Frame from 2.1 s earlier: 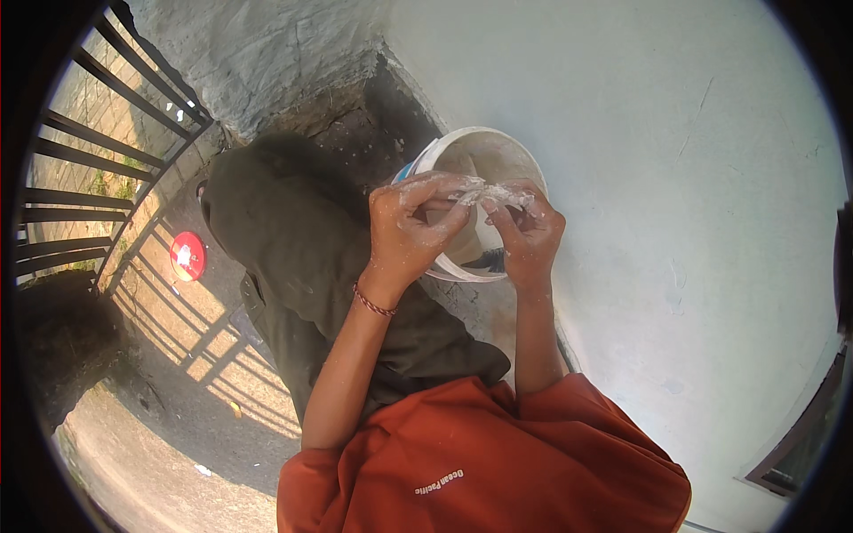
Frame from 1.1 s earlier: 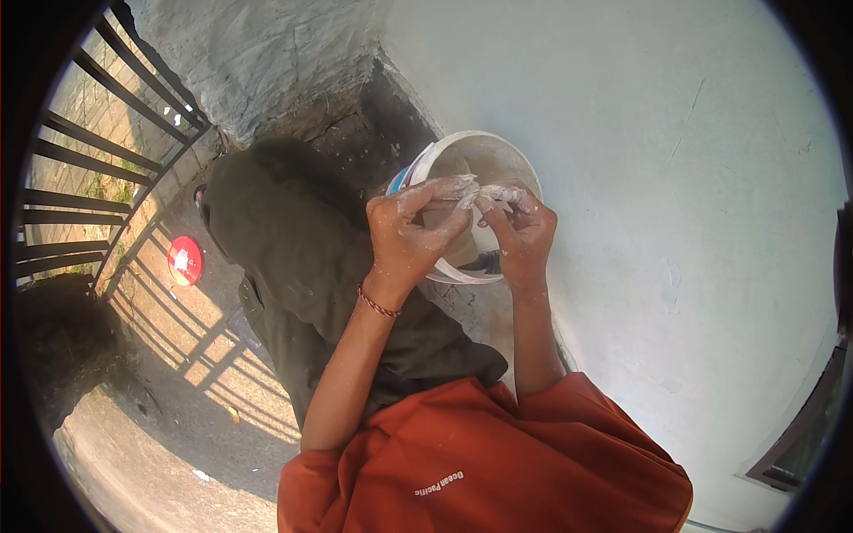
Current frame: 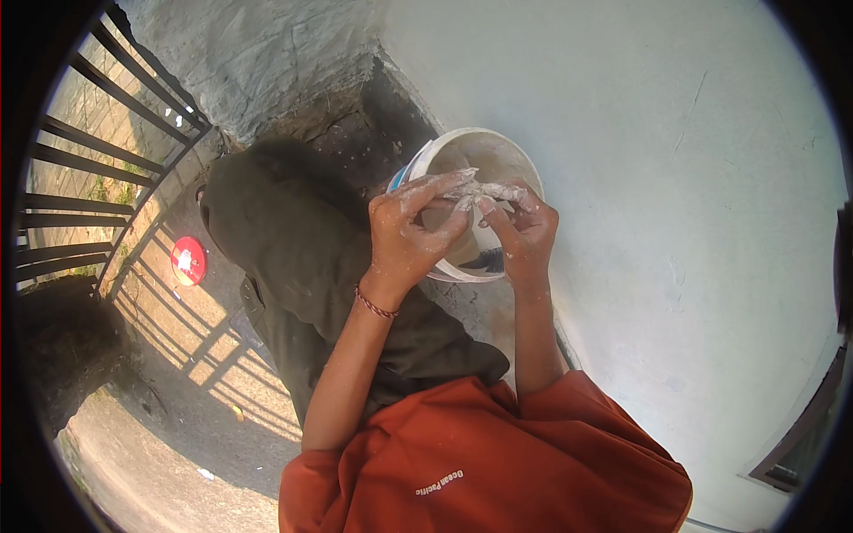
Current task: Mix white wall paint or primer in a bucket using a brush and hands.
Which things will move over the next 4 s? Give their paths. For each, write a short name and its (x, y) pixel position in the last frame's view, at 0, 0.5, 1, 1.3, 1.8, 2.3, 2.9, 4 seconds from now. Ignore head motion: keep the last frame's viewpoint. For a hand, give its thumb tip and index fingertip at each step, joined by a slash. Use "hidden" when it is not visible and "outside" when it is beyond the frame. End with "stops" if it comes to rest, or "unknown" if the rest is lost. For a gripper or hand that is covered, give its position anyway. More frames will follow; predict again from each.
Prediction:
left hand: (458, 206)/(460, 172) (460, 210)/(462, 187) (454, 203)/(455, 174) (457, 205)/(458, 169) (453, 208)/(457, 182) (467, 225)/(478, 184) (462, 217)/(465, 190) (462, 217)/(468, 183)

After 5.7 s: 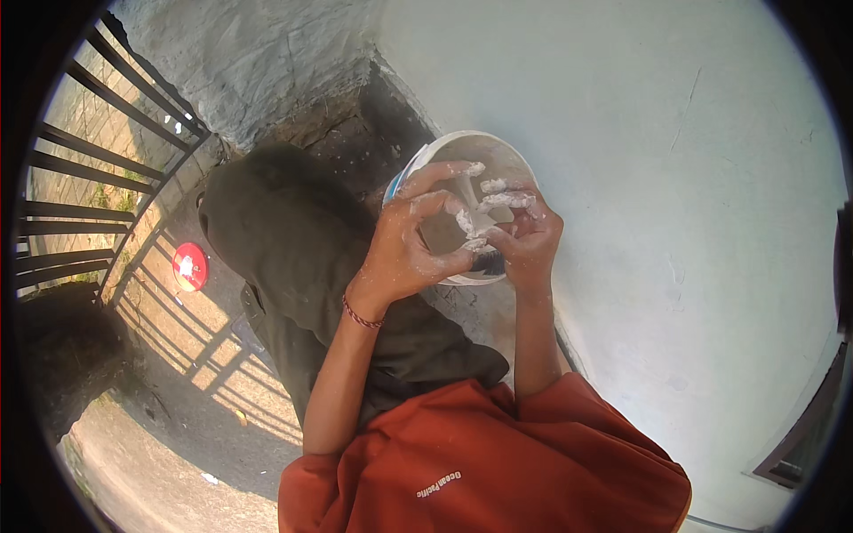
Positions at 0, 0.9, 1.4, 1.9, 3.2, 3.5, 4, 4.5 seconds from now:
left hand: (469, 248)/(459, 220) (470, 242)/(468, 221) (454, 233)/(457, 216) (459, 233)/(466, 217) (454, 224)/(460, 203) (457, 216)/(458, 198) (454, 209)/(450, 199) (454, 216)/(451, 203)
right hand: (480, 226)/(491, 193) (496, 211)/(491, 190) (503, 206)/(494, 187) (504, 206)/(493, 189) (482, 211)/(472, 194) (484, 212)/(476, 192) (469, 226)/(478, 202) (480, 214)/(484, 200)

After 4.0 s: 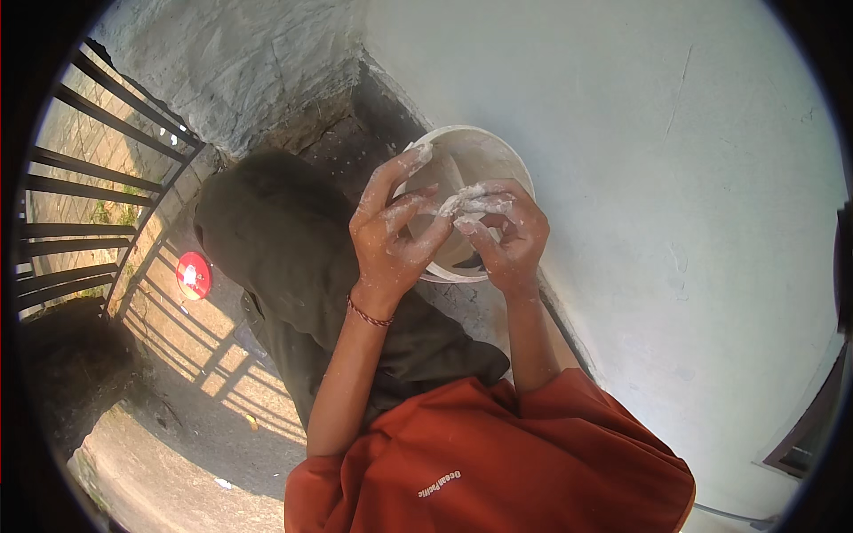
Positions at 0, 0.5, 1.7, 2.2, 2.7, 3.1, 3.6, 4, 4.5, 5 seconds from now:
left hand: (445, 207)/(440, 196) (446, 214)/(441, 200) (442, 209)/(452, 193) (450, 215)/(454, 190) (449, 208)/(440, 171) (463, 202)/(467, 155) (459, 204)/(461, 180) (450, 203)/(465, 162) (466, 211)/(468, 191) (452, 206)/(457, 184)
right hand: (461, 223)/(469, 198) (472, 210)/(476, 196) (493, 196)/(484, 181) (481, 202)/(482, 182) (492, 211)/(491, 178) (501, 217)/(503, 165) (516, 212)/(511, 172) (520, 206)/(508, 172) (517, 200)/(513, 159) (531, 192)/(518, 164)

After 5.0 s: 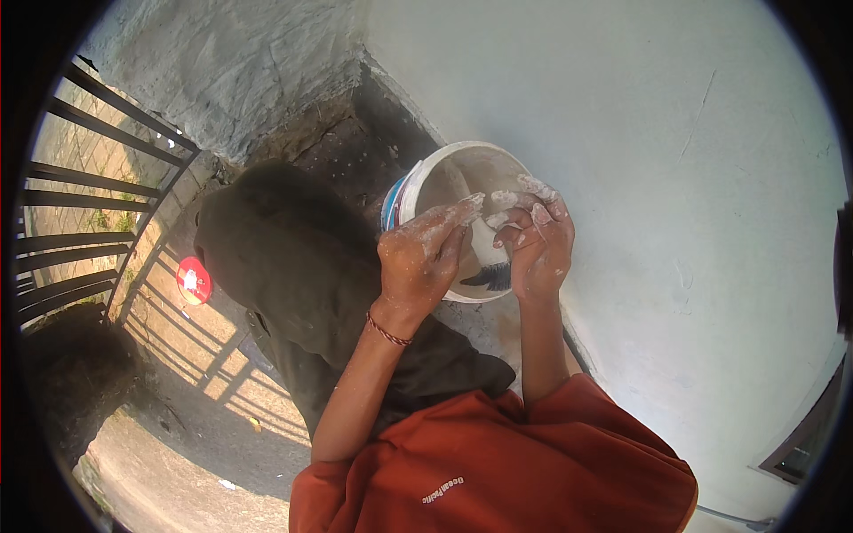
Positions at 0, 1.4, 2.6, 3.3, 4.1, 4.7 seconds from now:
left hand: (460, 224)/(466, 203) (474, 223)/(489, 196) (457, 208)/(470, 169) (477, 216)/(474, 176) (486, 229)/(489, 214) (483, 225)/(488, 202)
right hand: (540, 211)/(527, 180) (539, 210)/(518, 182) (530, 213)/(509, 194) (526, 216)/(515, 195) (517, 221)/(510, 200) (551, 227)/(526, 193)

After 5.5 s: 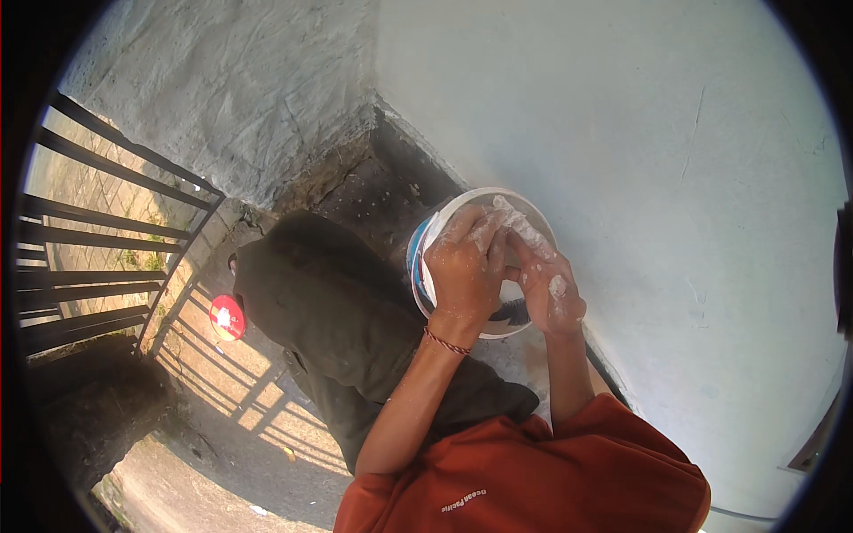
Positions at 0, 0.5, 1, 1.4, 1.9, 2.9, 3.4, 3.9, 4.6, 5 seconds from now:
left hand: (498, 230)/(501, 216) (487, 246)/(487, 207) (480, 261)/(488, 221) (491, 253)/(496, 214) (482, 233)/(470, 197) (495, 300)/(431, 192) (508, 308)/(451, 194) (510, 295)/(424, 185) (494, 270)/(493, 239) (485, 262)/(504, 246)
right hand: (557, 281)/(515, 222) (566, 260)/(524, 224) (521, 253)/(505, 227) (519, 257)/(507, 224) (564, 254)/(529, 221) (558, 252)/(519, 220) stops

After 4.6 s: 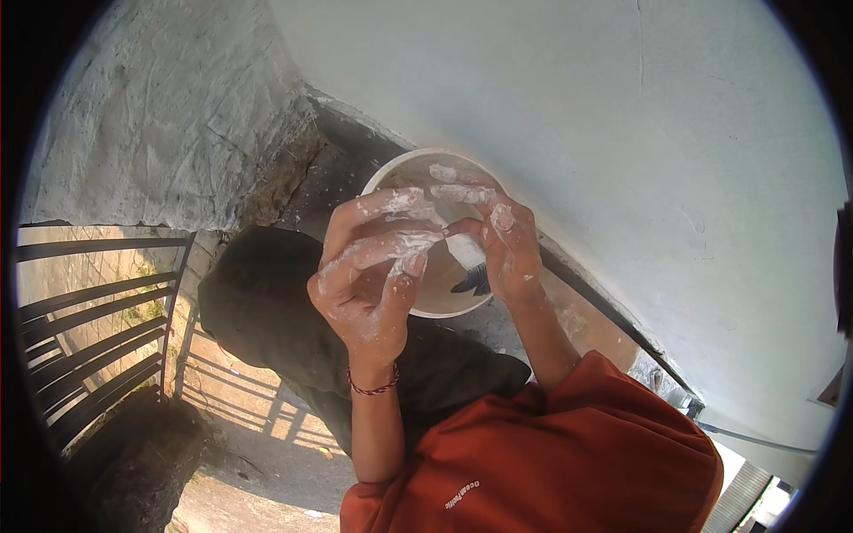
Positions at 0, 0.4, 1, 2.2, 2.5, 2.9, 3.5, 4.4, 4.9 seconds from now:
left hand: (421, 248)/(404, 216) (425, 234)/(440, 214) (452, 233)/(450, 206) (435, 225)/(437, 195) (426, 216)/(424, 187) (427, 211)/(427, 182) (425, 211)/(430, 178) (440, 207)/(446, 179) (449, 219)/(466, 190)
right hand: (499, 210)/(454, 182) (505, 213)/(459, 186) (477, 233)/(482, 217) (478, 244)/(468, 232) (470, 223)/(464, 216) (458, 206)/(452, 200) (449, 222)/(448, 204) (469, 201)/(468, 196) (489, 195)/(450, 193)

